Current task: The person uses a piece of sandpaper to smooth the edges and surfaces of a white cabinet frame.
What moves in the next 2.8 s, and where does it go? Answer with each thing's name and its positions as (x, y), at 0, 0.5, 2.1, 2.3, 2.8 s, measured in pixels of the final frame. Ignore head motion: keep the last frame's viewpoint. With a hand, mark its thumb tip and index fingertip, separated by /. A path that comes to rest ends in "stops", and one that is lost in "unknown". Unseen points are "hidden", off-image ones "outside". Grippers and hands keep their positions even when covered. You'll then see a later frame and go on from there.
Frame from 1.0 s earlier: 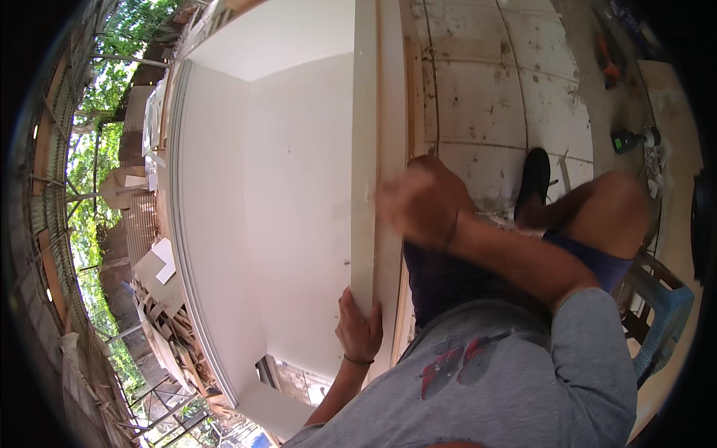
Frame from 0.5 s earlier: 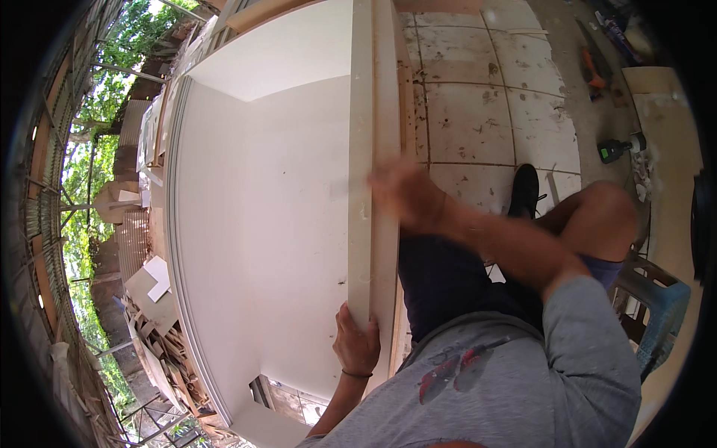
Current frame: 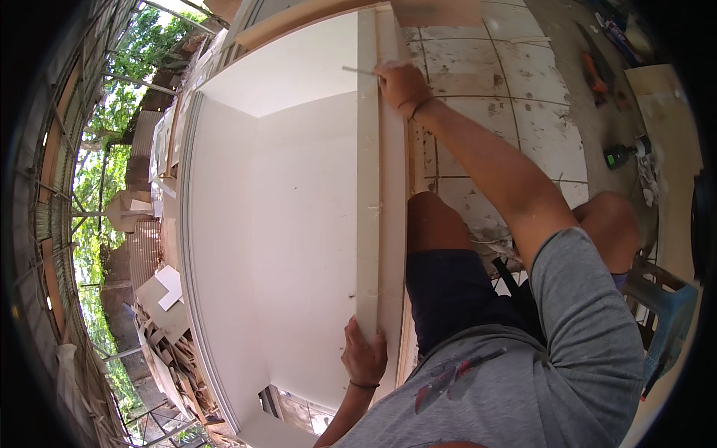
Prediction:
thin metal scraper blade: (362, 72) (364, 227) hidden (355, 170) (367, 162)
right hand: (382, 78)/(374, 77) (388, 203)/(387, 208) (386, 171)/(388, 173) (380, 180)/(373, 174) (385, 186)/(376, 177)

